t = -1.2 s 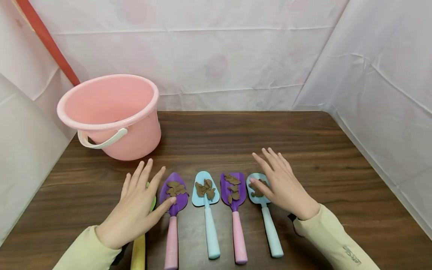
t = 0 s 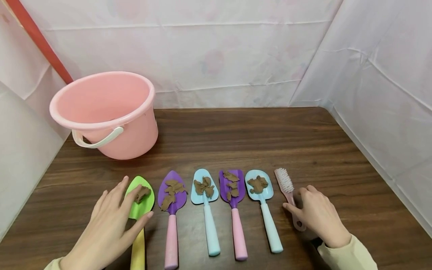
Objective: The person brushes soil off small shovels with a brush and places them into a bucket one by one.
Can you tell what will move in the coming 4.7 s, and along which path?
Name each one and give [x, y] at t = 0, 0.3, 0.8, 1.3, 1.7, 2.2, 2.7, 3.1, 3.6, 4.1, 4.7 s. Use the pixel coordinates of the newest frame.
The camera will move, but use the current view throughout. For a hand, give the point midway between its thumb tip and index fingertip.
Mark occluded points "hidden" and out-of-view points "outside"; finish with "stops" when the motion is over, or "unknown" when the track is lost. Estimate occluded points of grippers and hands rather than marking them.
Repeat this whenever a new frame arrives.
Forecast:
pink scrub brush with white bristles: [290, 197] [291, 197] [292, 197] [297, 197] [298, 195] [294, 184] [289, 187] [289, 179] [289, 180] [286, 184] [285, 185]
left hand: [141, 204] [140, 204] [141, 205] [143, 206] [141, 205] [135, 205] [129, 209] [128, 215] [129, 227] [129, 239] [136, 238]
right hand: [285, 204] [285, 207] [292, 208] [295, 208] [295, 204] [292, 190] [281, 192] [288, 190] [286, 191] [283, 193] [283, 195]

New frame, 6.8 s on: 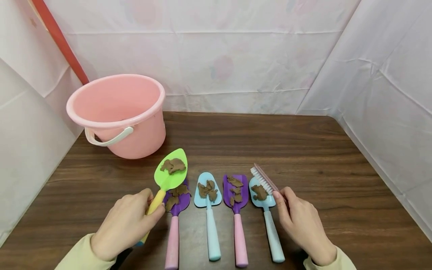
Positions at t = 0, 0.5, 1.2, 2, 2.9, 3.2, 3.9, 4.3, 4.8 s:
pink scrub brush with white bristles: [275, 191] [265, 189] [245, 190] [227, 194] [228, 187] [230, 185] [239, 172] [249, 165] [254, 162]
green shovel with yellow handle: [161, 193] [184, 191] [199, 195] stops
left hand: [149, 210] [172, 208] [188, 211] [188, 211] [187, 213] [187, 214] [184, 216] stops
right hand: [272, 200] [260, 197] [241, 198] [223, 201] [223, 195] [225, 191] [235, 181] [244, 173] [249, 170]

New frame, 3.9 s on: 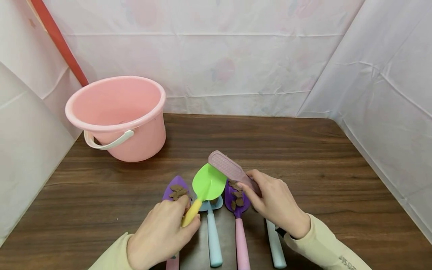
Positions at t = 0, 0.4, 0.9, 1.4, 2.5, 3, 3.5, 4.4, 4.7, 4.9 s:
pink scrub brush with white bristles: [241, 175] [251, 169] [256, 166] [237, 188] [239, 181] [251, 171] [252, 173] [232, 199] [234, 197] [239, 192]
right hand: [237, 185] [246, 177] [251, 174] [232, 195] [235, 189] [247, 178] [248, 179] [233, 208] [234, 207] [237, 201]

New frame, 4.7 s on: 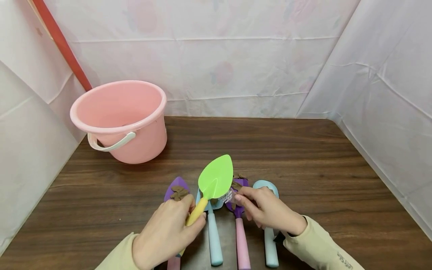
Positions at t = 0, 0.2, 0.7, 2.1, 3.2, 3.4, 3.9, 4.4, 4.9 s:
pink scrub brush with white bristles: [234, 196] [238, 191] [251, 174] [240, 192] [253, 177] [253, 177] [257, 180] [260, 183] [262, 183]
green shovel with yellow handle: [204, 200] [204, 201] [205, 203] [204, 201] [197, 198] [193, 195] [162, 174] [140, 157] [115, 133]
left hand: [192, 218] [192, 219] [193, 222] [191, 221] [185, 216] [180, 213] [148, 192] [126, 175] [108, 150]
right hand: [233, 205] [236, 200] [248, 184] [235, 198] [247, 184] [248, 185] [252, 187] [254, 190] [257, 190]

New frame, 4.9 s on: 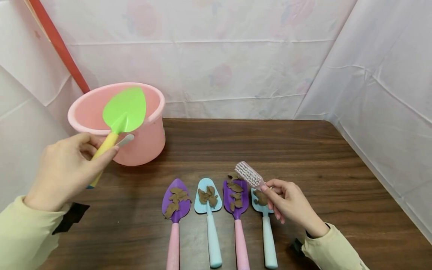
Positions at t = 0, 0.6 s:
green shovel with yellow handle: [113, 135] [102, 113]
left hand: [106, 152] [89, 125]

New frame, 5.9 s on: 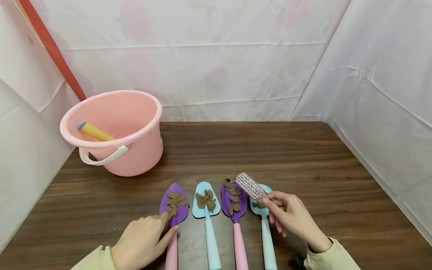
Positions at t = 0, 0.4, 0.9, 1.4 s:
left hand: [167, 230] [170, 241] [161, 241] unknown

